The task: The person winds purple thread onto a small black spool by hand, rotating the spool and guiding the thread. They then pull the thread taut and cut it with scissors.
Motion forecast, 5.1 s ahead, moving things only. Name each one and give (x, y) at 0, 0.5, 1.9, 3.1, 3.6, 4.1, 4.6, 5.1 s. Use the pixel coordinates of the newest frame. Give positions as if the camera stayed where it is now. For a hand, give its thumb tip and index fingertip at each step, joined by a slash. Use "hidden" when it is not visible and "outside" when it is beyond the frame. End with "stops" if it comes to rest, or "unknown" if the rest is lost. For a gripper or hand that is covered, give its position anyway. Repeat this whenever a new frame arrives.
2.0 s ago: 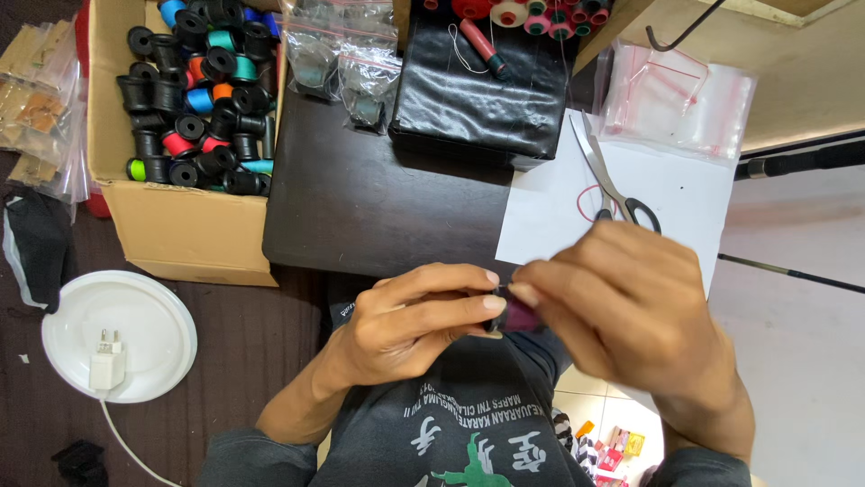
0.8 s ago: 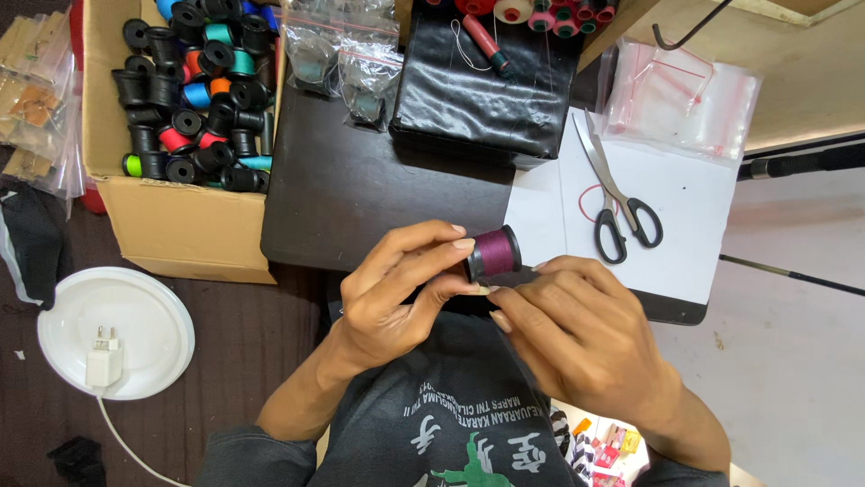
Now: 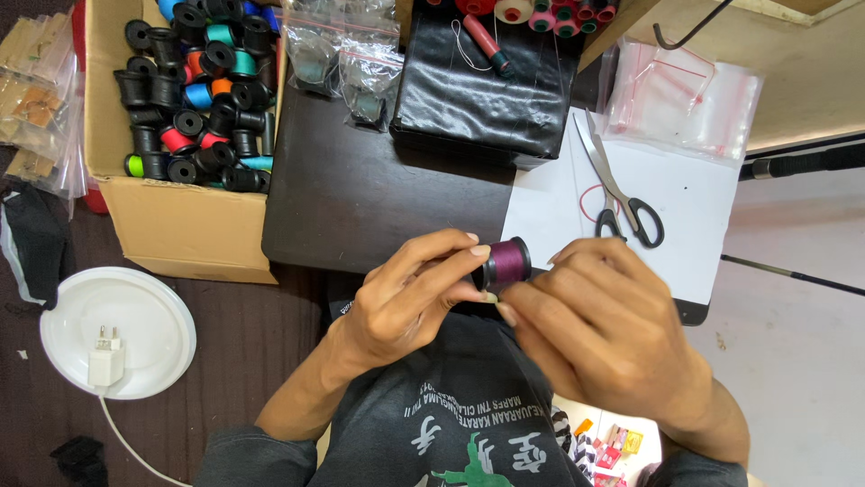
black spool of purple thread: (504, 262) (517, 295) (498, 265) (500, 280) (512, 295) (509, 297) (488, 259) (501, 276)
left hand: (478, 284)/(478, 249) (491, 310)/(494, 276) (474, 293)/(469, 244) (482, 302)/(486, 251) (487, 318)/(492, 264) (484, 319)/(490, 266) (475, 283)/(462, 233) (481, 300)/(479, 250)
right hand: (506, 299)/(516, 300) (518, 233)/(524, 240) (503, 327)/(504, 317) (526, 257)/(519, 265) (539, 244)/(532, 260) (515, 215)/(508, 227) (470, 299)/(468, 296) (531, 345)/(531, 334)

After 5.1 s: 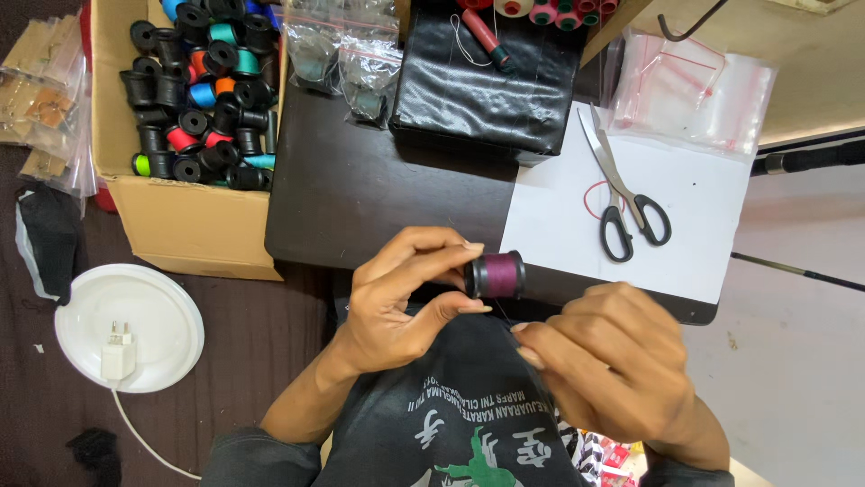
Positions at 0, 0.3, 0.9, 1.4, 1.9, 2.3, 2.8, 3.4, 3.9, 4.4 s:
black spool of purple thread: (497, 276) (511, 306) (492, 269) (485, 249) (498, 273) (512, 301) (493, 246) (490, 242) (504, 265) (512, 283)
left hand: (477, 300)/(475, 250) (486, 332)/(490, 274) (477, 298)/(464, 239) (472, 278)/(457, 222) (479, 301)/(471, 247) (485, 325)/(488, 269) (478, 270)/(465, 219) (477, 265)/(461, 217) (493, 291)/(480, 239) (500, 310)/(492, 253)
right hand: (524, 346)/(526, 334) (550, 286)/(540, 287) (509, 266)/(512, 289) (505, 321)/(497, 305) (528, 279)/(528, 280) (527, 213)/(522, 225) (489, 279)/(492, 286) (496, 297)/(491, 283) (530, 314)/(533, 297) (539, 263)/(544, 285)

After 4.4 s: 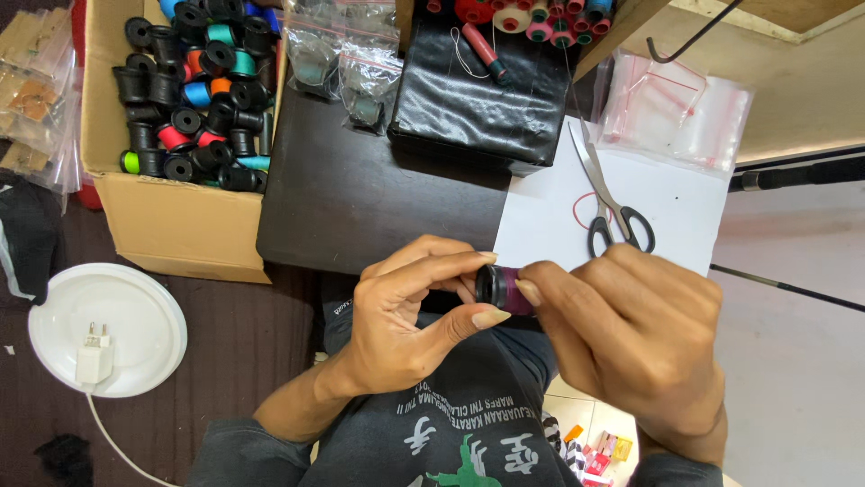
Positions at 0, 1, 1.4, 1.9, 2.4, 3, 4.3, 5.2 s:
black spool of purple thread: (508, 289) (513, 283) (512, 257) (493, 231) (505, 249) (507, 271) (514, 289) (523, 276)
left hand: (496, 316)/(489, 260) (496, 303)/(493, 254) (493, 273)/(490, 228) (479, 251)/(467, 212) (492, 268)/(484, 229) (500, 286)/(494, 244) (493, 308)/(495, 258) (506, 301)/(502, 249)
right hand: (536, 270)/(540, 292) (537, 239)/(537, 250) (510, 243)/(494, 242) (500, 290)/(493, 269) (536, 285)/(536, 283) (552, 251)/(542, 266) (563, 278)/(519, 254) (555, 304)/(534, 251)

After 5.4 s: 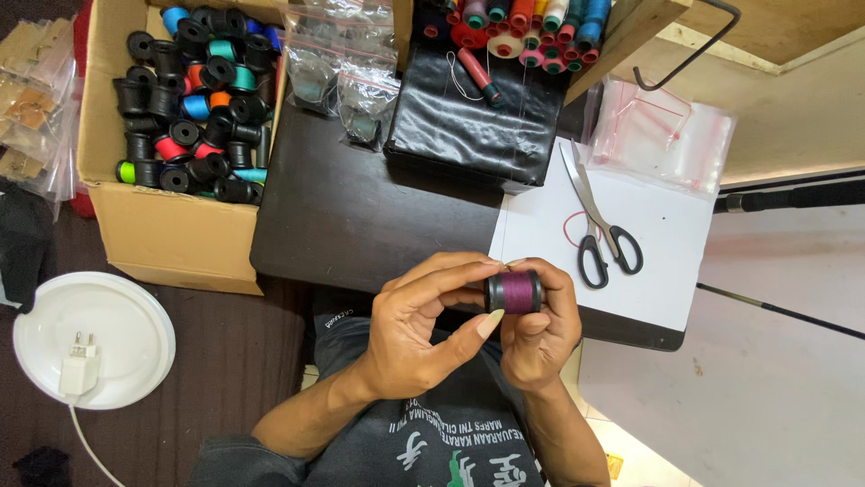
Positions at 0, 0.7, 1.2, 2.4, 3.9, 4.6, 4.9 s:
black spool of purple thread: (515, 292) (511, 289) (508, 299) (494, 248) (521, 304) (529, 325) (516, 309)
left hand: (497, 319)/(494, 266) (488, 308)/(494, 263) (490, 310)/(492, 276) (479, 276)/(473, 224) (492, 321)/(499, 275) (490, 330)/(504, 301) (480, 327)/(494, 287)
right hand: (546, 318)/(524, 267) (543, 317)/(524, 264) (528, 330)/(515, 273) (476, 288)/(475, 293) (541, 307)/(542, 303) (534, 263)/(526, 267) (510, 277)/(498, 273)

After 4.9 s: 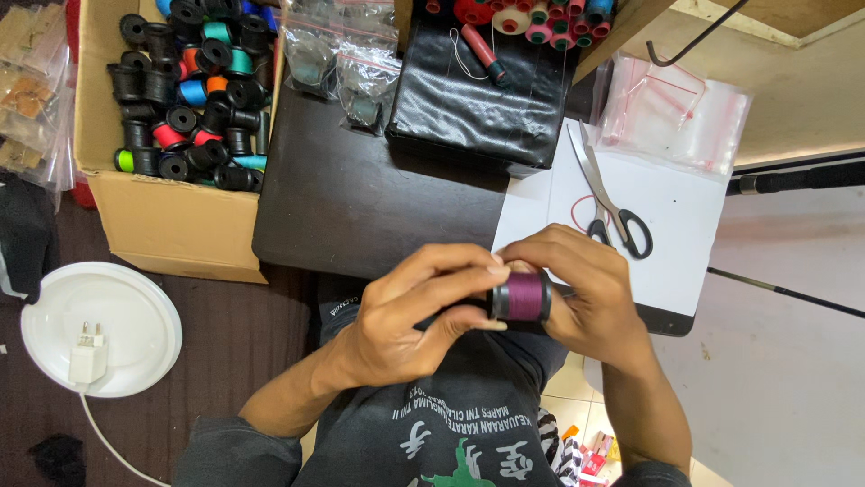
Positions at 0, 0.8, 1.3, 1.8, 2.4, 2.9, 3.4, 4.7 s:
black spool of purple thread: (522, 296) (518, 286) (534, 311) (540, 323) (516, 272) (516, 283) (525, 321) (499, 275)
left hand: (484, 315)/(498, 274) (484, 303)/(491, 264) (497, 314)/(510, 292) (498, 317)/(516, 301) (483, 292)/(486, 247) (483, 298)/(491, 259) (493, 321)/(503, 294) (473, 286)/(471, 253)
right hand: (516, 264)/(503, 260) (506, 342)/(509, 329) (535, 344)/(546, 331) (568, 250)/(555, 268) (502, 291)/(498, 299) (514, 342)/(516, 330) (550, 285)/(542, 296) (494, 333)/(498, 330)

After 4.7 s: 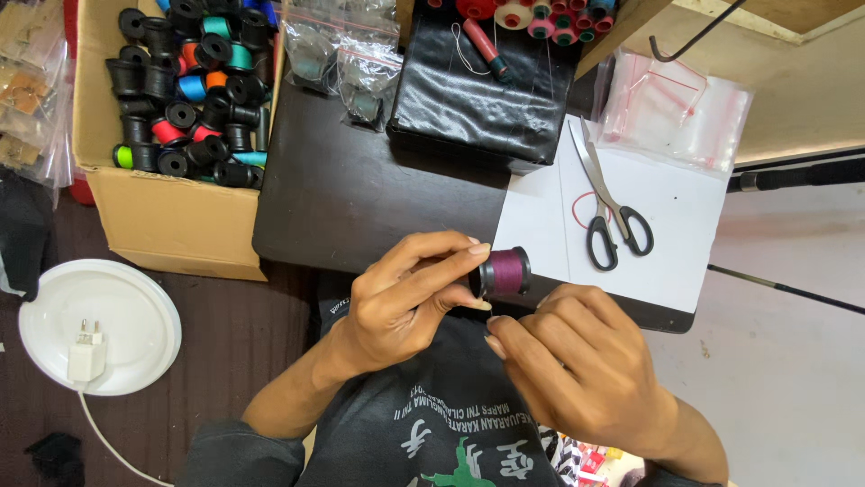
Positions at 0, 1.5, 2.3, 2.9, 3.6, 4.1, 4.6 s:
black spool of purple thread: (503, 272) (527, 313) (511, 273) (514, 283) (528, 328) (502, 262) (506, 282)
left hand: (477, 283)/(476, 250) (494, 323)/(501, 303) (487, 293)/(487, 260) (484, 301)/(490, 272) (498, 348)/(502, 315) (478, 279)/(476, 247) (476, 296)/(476, 273)
right hand: (499, 330)/(502, 327) (526, 258)/(520, 266) (486, 295)/(490, 302) (516, 349)/(521, 336) (539, 225)/(530, 231) (477, 292)/(473, 304) (513, 358)/(509, 342)

